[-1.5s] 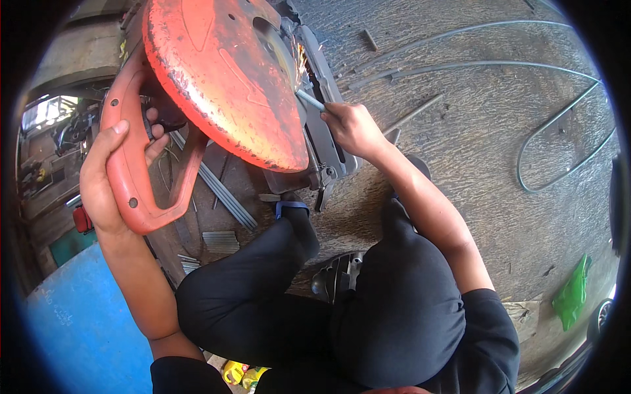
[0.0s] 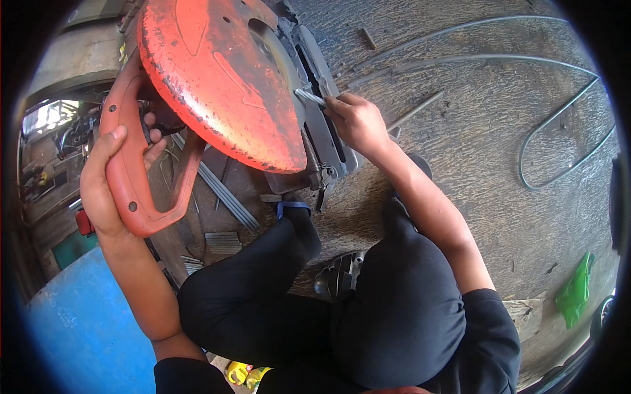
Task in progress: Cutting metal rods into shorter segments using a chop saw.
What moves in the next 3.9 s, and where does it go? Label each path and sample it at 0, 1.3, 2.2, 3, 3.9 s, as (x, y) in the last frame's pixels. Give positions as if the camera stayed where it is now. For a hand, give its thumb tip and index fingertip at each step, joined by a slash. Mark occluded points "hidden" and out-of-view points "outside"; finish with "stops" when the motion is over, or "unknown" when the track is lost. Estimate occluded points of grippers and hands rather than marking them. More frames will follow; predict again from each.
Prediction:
orange chop saw: (227, 91) (226, 92) (226, 94) (189, 168) (189, 168)
short threaded metal rod: (337, 108) (333, 77) (332, 79) (418, 113) (327, 380)
left hand: (116, 128)/(136, 104) (120, 129)/(138, 108) (118, 128)/(138, 105) (248, 155)/(249, 149) (290, 196)/(294, 189)
right hand: (329, 112)/(328, 104) (342, 83)/(326, 77) (338, 87)/(326, 82) (413, 122)/(394, 92) outside/(227, 295)

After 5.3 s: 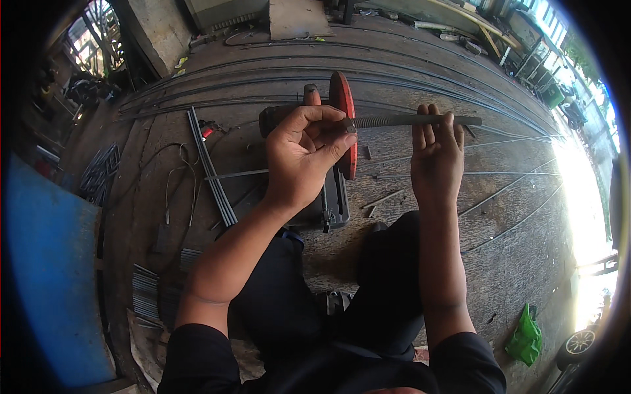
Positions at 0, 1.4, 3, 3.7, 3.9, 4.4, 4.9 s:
short threaded metal rod: (414, 120) (408, 125) (362, 143) (364, 147) (366, 148) (366, 157) (368, 157)
metal hex nut: (350, 126) (347, 127) (321, 106) (322, 114) (327, 118) (334, 127) (343, 139)
left hand: (350, 139)/(340, 117) (341, 137)/(341, 115) (310, 109)/(316, 98) (321, 124)/(324, 103) (321, 129)/(327, 106) (324, 137)/(332, 115) (336, 152)/(341, 128)
right hand: (451, 118)/(446, 116) (424, 122)/(426, 113) (370, 150)/(366, 140) (366, 155)/(366, 141) (362, 153)/(367, 143) (358, 156)/(367, 141) (359, 162)/(368, 145)

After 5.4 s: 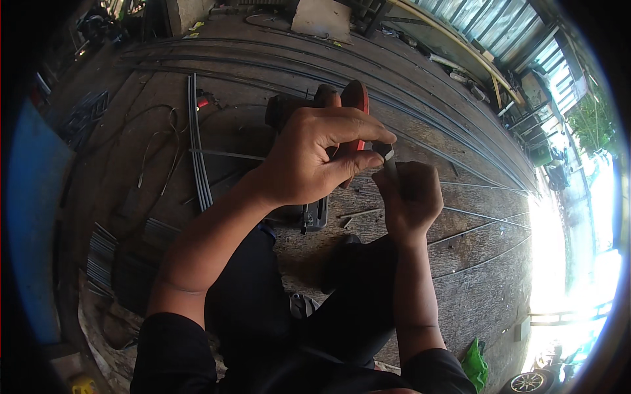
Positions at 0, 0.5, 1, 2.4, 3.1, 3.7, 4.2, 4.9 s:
short threaded metal rod: (393, 175) (385, 174) (386, 176) (380, 161) (397, 158) (386, 156) (372, 160) (380, 158)
metal hex nut: (385, 152) (385, 147) (383, 146) (367, 127) (371, 128) (346, 136) (331, 142) (314, 118)
left hand: (375, 161)/(387, 142) (374, 160)/(384, 134) (373, 159)/(382, 133) (358, 137)/(368, 117) (364, 137)/(372, 113) (353, 119)/(329, 148) (333, 140)/(335, 124) (310, 114)/(317, 116)
right hand: (384, 175)/(389, 161) (376, 178)/(385, 159) (378, 184)/(377, 164) (381, 178)/(381, 150) (397, 161)/(401, 146) (399, 164)/(391, 148) (375, 165)/(370, 151) (378, 162)/(378, 149)

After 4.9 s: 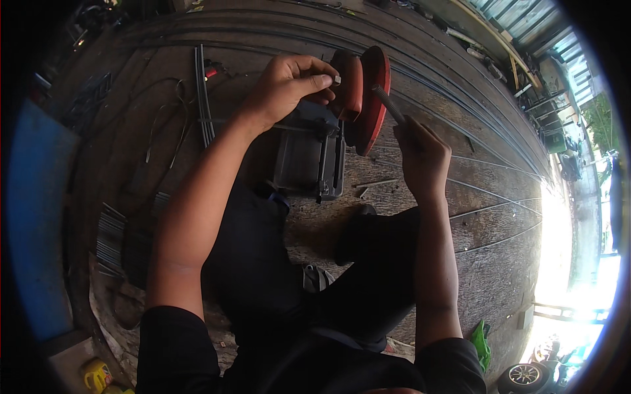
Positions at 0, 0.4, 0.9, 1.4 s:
short threaded metal rod: (405, 125) (355, 123) (207, 174) (200, 198)
metal hex nut: (336, 80) (294, 63) hidden hidden
left hand: (332, 74)/(338, 78) (294, 66)/(297, 65) (215, 170)/(222, 176) (192, 198)/(190, 203)
right hand: (403, 129)/(404, 116) (352, 133)/(352, 119) (220, 176)/(217, 169) (203, 198)/(201, 196)

